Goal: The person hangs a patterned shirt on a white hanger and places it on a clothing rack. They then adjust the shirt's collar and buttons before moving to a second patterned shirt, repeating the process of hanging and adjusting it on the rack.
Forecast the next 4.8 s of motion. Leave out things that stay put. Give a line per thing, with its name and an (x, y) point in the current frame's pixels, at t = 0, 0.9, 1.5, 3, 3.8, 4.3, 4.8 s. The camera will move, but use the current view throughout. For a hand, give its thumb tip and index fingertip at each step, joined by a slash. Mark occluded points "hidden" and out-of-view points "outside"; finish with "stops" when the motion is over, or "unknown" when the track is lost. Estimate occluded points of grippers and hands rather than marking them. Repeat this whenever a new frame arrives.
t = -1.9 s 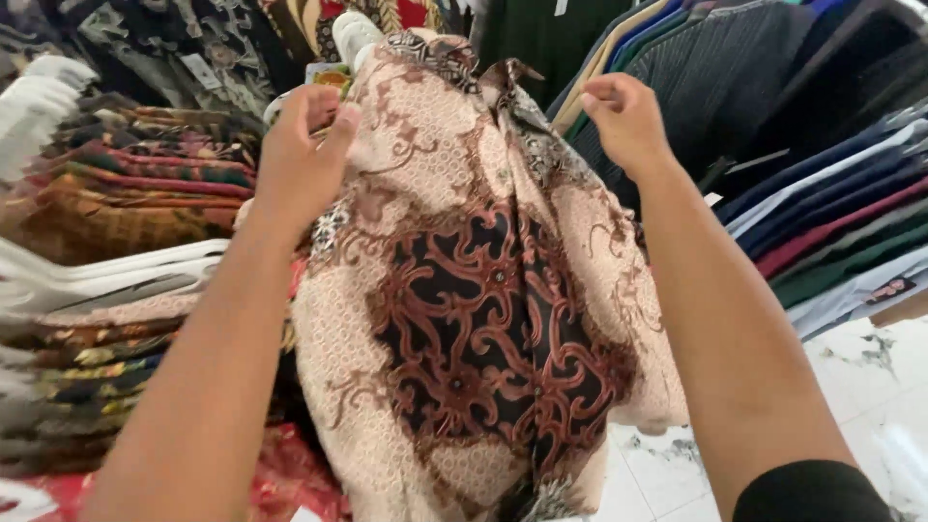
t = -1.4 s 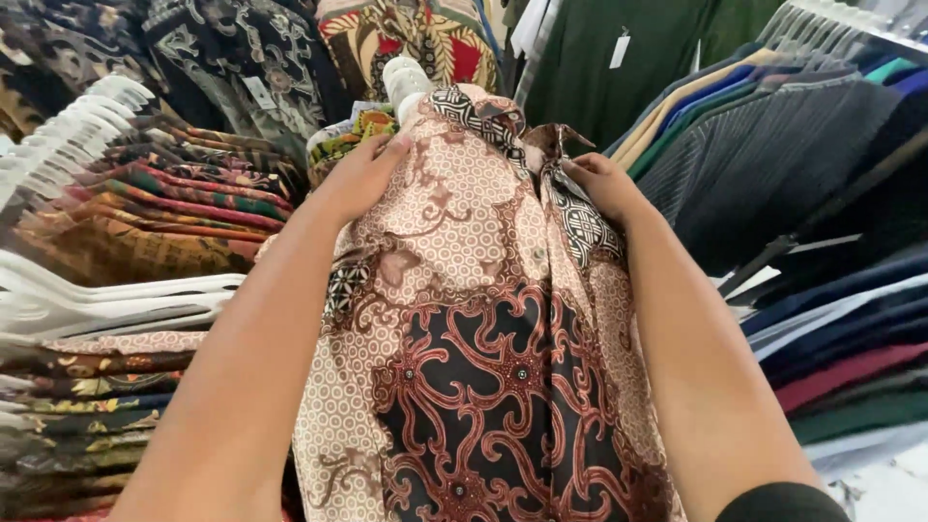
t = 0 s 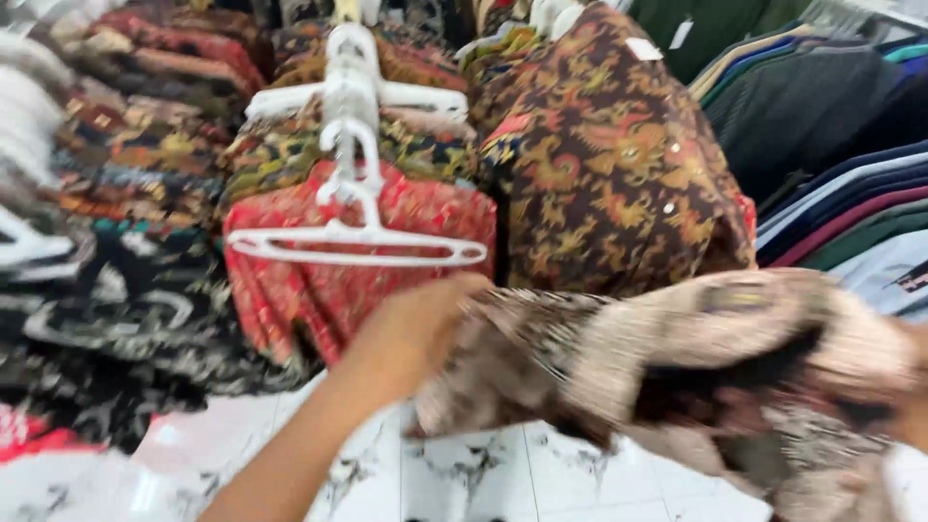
beige and brown patterned batik shirt: (682, 370) (436, 466) (416, 376) (361, 371) (314, 421) (314, 400) (290, 381)
white plastic hanger marked 63-65: (357, 241) (357, 241) (357, 241) (357, 241) (344, 244) (387, 275) (432, 370)
left hand: (464, 328)/(487, 289) outside (285, 480)/(294, 480) (279, 351)/(284, 349) (299, 365)/(279, 353) (293, 340)/(284, 331) (281, 276)/(272, 282)

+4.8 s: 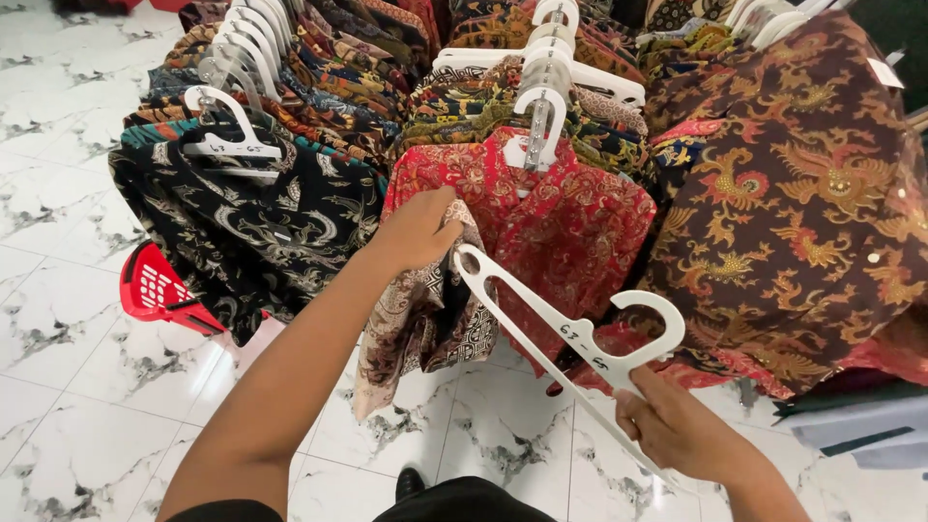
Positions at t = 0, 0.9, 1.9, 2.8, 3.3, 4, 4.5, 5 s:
beige and brown patterned batik shirt: (423, 319) (500, 326) (495, 318) (484, 318) (509, 337) (529, 331) (533, 354) (522, 343)
white plastic hanger marked 63-65: (577, 348) (549, 314) (526, 275) (463, 224) (508, 244) (570, 258) (576, 281) (589, 295)
left hand: (457, 220)/(447, 224) (542, 252)/(544, 234) (486, 240)/(522, 232) (429, 219)/(440, 211) (452, 226)/(453, 215) (502, 264)/(499, 236) (530, 299)/(531, 271) (505, 292)/(527, 272)
right hand: (622, 392)/(644, 410) (557, 338)/(561, 348) (610, 321)/(585, 319) (582, 328)/(573, 324) (645, 319)/(652, 312) (666, 307)/(694, 283) (574, 346)/(603, 291) (641, 328)/(647, 312)

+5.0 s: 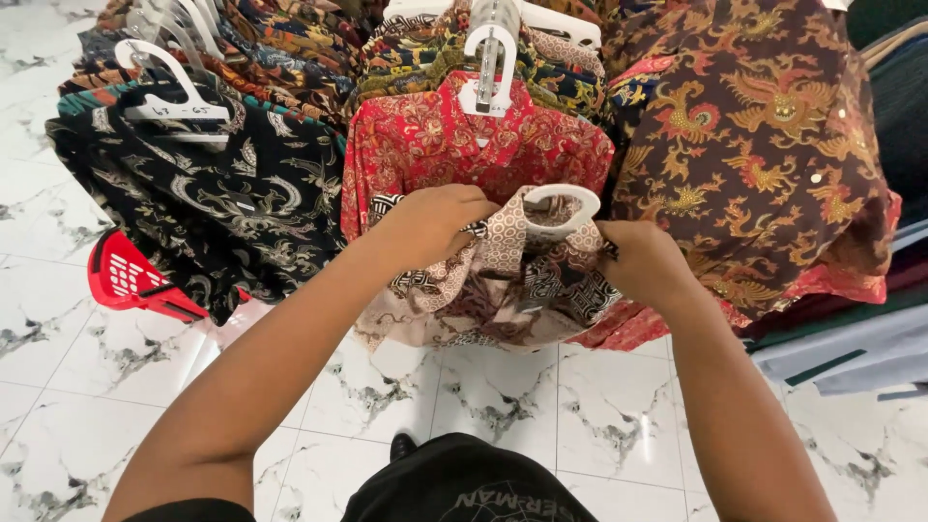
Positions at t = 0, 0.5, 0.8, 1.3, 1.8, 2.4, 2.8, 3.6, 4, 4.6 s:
beige and brown patterned batik shirt: (486, 283) (495, 289) (492, 284) (486, 300) (505, 305) (533, 301) (478, 329) (488, 258) (467, 243) (448, 230)
white plastic hanger marked 63-65: (548, 232) (564, 229) (577, 228) (581, 244) (533, 231) (513, 258) (535, 276) (503, 166) (476, 171) (473, 168)
left hand: (463, 231)/(484, 210) (395, 211)/(412, 189) (387, 178)/(408, 171) (404, 227)/(401, 176) (445, 238)/(434, 224) (422, 252)/(404, 227) (434, 248)/(420, 228) (434, 161)/(420, 156) (398, 167)/(397, 158) (377, 149)/(380, 144)
right hand: (600, 262)/(605, 246) (650, 255)/(623, 225) (693, 269)/(648, 240) (693, 294)/(644, 260) (646, 268)/(660, 215) (751, 289)/(798, 307) (670, 269)/(657, 238) (561, 179)/(574, 161) (530, 175)/(539, 161) (531, 188)/(521, 170)

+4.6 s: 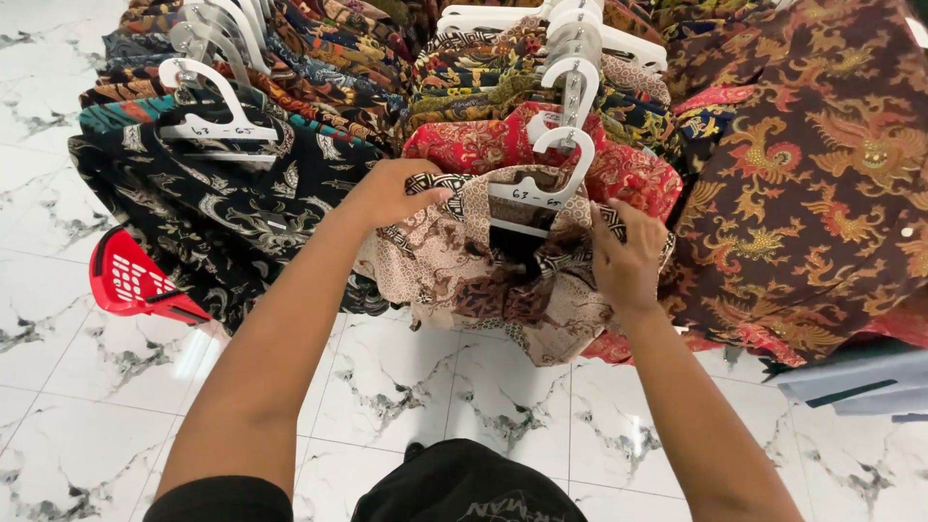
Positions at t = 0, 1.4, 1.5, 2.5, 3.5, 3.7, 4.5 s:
beige and brown patterned batik shirt: (510, 268) (485, 268) (486, 264) (491, 261) (498, 267) stops
left hand: (439, 182)/(439, 174) (287, 268)/(273, 270) (275, 263)/(257, 257) (450, 330)/(453, 328) (453, 339)/(439, 320) (447, 329)/(448, 306) (477, 331)/(476, 326)
right hand: (599, 225)/(591, 207) (631, 316)/(643, 322) (628, 321)/(645, 328) (518, 293)/(511, 300) (493, 366)/(492, 365) (471, 365)/(475, 367) (525, 359)/(537, 359)

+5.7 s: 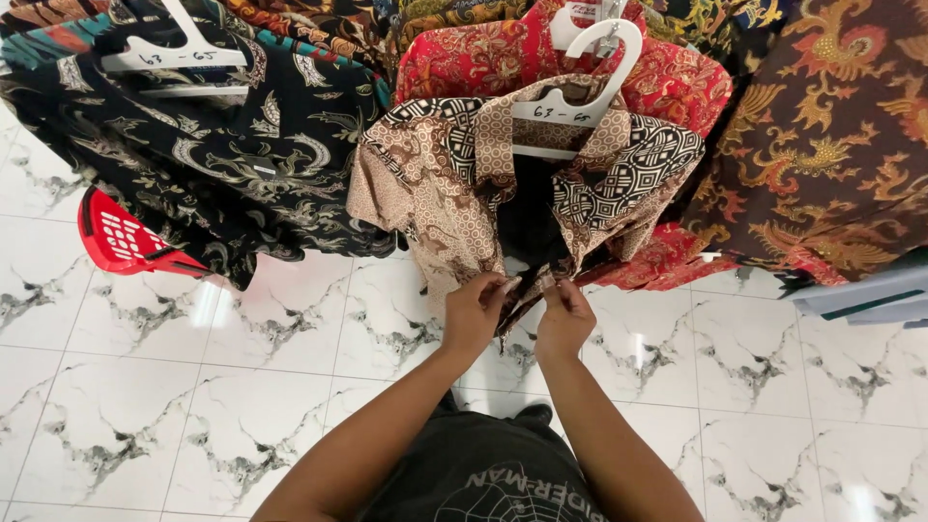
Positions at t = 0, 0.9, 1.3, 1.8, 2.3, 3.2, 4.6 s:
left hand: (504, 287)/(506, 283) (525, 280)/(528, 270) (523, 287)/(524, 278) (524, 284)/(526, 280) (520, 278)/(527, 274) (537, 277)/(546, 260) (556, 268)/(563, 269)
right hand: (546, 283)/(553, 283) (544, 287)/(550, 281) (545, 289)/(544, 288) (535, 285)/(535, 287) (532, 284)/(533, 281) (543, 274)/(553, 280) (573, 289)/(580, 282)

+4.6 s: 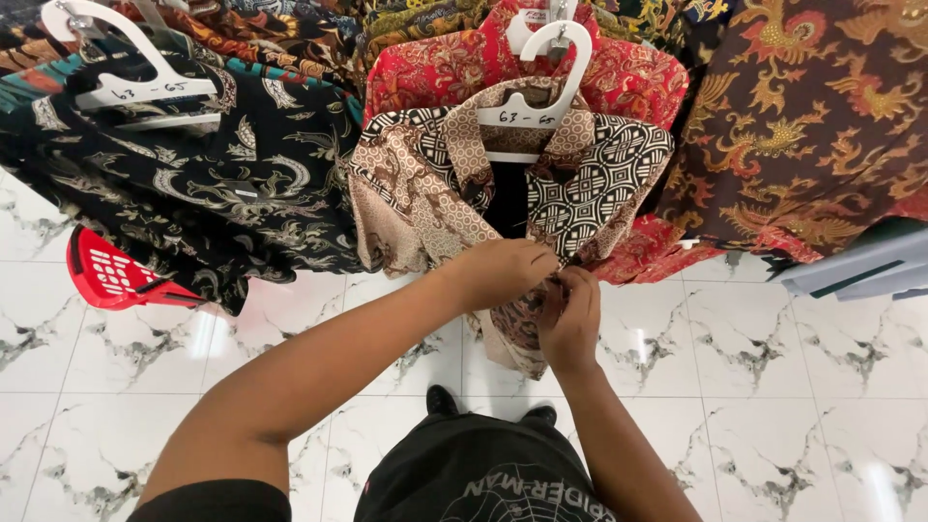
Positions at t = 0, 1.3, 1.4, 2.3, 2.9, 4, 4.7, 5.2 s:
beige and brown patterned batik shirt: (508, 210) (506, 211) (506, 208) (512, 213) (527, 208) (542, 197) stops
left hand: (535, 265)/(542, 266) (527, 278)/(536, 275) (532, 278)/(538, 275) (526, 280)/(538, 287) (560, 291)/(547, 297) (570, 286)/(563, 289) (572, 282)/(557, 290) (584, 279)/(570, 285)
right hand: (554, 284)/(560, 276) (543, 287)/(552, 288) (547, 285)/(553, 286) (557, 303)/(554, 306) (570, 304)/(571, 301) (578, 294)/(580, 282) (570, 298)/(566, 288) (575, 299)/(584, 284)

